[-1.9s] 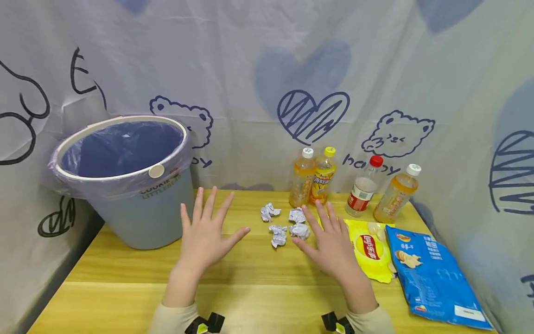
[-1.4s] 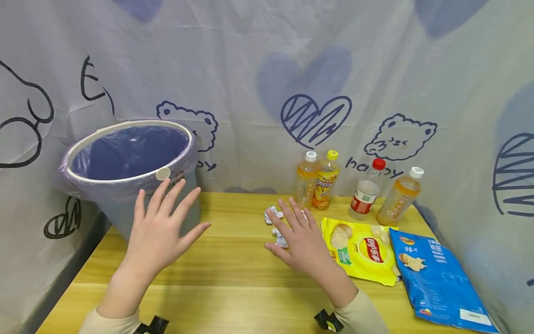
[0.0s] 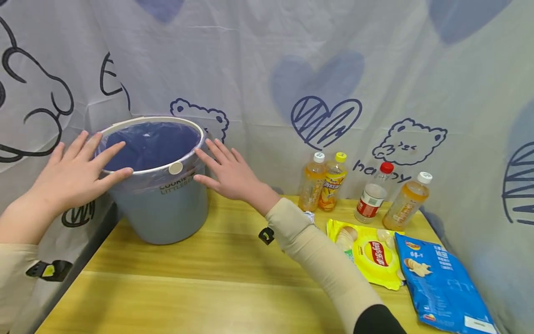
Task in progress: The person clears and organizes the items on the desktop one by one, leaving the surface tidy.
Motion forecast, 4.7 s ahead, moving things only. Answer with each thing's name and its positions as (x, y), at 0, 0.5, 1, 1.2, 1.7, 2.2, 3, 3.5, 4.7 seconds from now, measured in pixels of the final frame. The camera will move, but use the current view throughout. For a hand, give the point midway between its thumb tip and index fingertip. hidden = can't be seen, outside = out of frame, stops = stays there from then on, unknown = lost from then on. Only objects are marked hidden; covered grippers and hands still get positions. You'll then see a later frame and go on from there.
blue-gray trash bin with liner: (154, 181) (154, 181) (154, 181) (157, 182) (173, 183) (188, 186) (206, 190) (214, 191) (212, 190)
left hand: (133, 157) (127, 146) (129, 149) (134, 150) (152, 153) (166, 156) (186, 160) (193, 161) unknown
right hand: (198, 163) (193, 148) unknown

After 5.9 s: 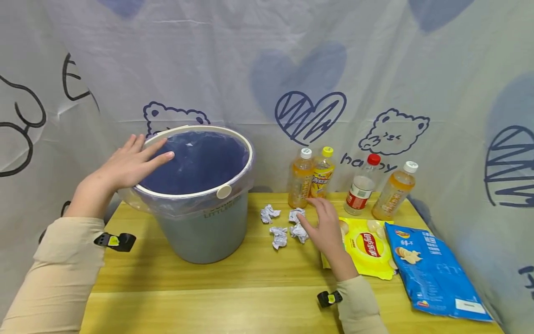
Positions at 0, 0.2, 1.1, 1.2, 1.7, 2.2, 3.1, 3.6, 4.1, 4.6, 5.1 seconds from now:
crumpled white paper ball: (300, 233) (300, 233) (301, 230) (301, 231) (299, 233) (301, 229) (305, 213) (301, 196) (292, 177) (282, 160) (268, 144)
right hand: (298, 205) (301, 208) (299, 224) (299, 225) (294, 230) (297, 226) (302, 211) (297, 196) (289, 179) (279, 163) (265, 148)

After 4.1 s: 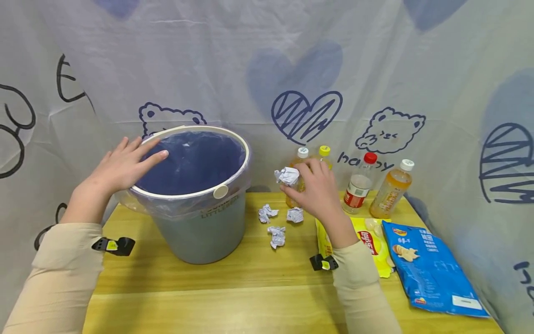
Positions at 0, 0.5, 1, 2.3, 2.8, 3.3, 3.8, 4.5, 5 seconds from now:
crumpled white paper ball: (288, 176) (277, 160) (262, 144) (219, 130) (210, 130) hidden hidden hidden hidden
right hand: (286, 178) (276, 163) (261, 148) (222, 136) (214, 136) (213, 134) (224, 138) (252, 155) (261, 171)

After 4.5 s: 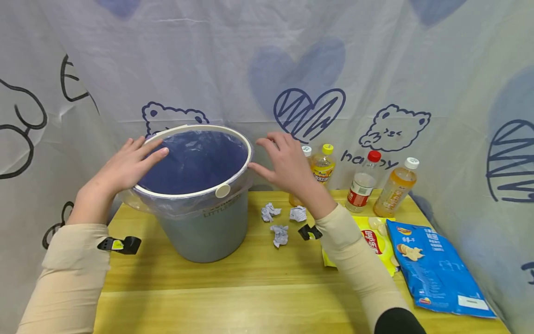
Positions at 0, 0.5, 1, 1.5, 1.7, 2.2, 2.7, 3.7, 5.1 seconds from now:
crumpled white paper ball: (279, 235) (279, 235) (279, 235) (279, 235) (279, 235) (279, 235) (281, 236) (283, 240) (288, 224)
right hand: (253, 155) (263, 170) (276, 188) (278, 206) (277, 214) (275, 227) (275, 232) (280, 237) (286, 220)

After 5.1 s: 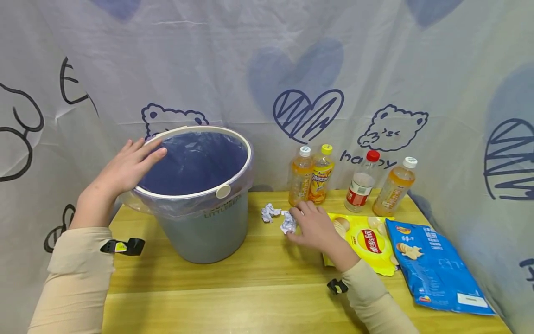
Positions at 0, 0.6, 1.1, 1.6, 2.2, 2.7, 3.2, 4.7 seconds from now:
crumpled white paper ball: (288, 223) (288, 218) (287, 208) (283, 194) (276, 174) (271, 158) (264, 142) (219, 146)
right hand: (286, 219) (285, 215) (284, 206) (282, 194) (275, 174) (270, 159) (263, 146) (220, 149)

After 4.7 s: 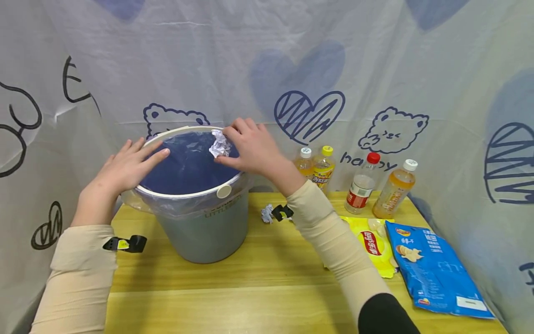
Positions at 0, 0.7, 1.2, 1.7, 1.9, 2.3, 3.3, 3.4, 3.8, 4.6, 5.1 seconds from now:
right hand: (221, 148) (215, 148) (217, 147) (231, 148) (239, 149) (256, 154) (272, 182) (273, 185) (274, 195) (270, 207) (267, 209)

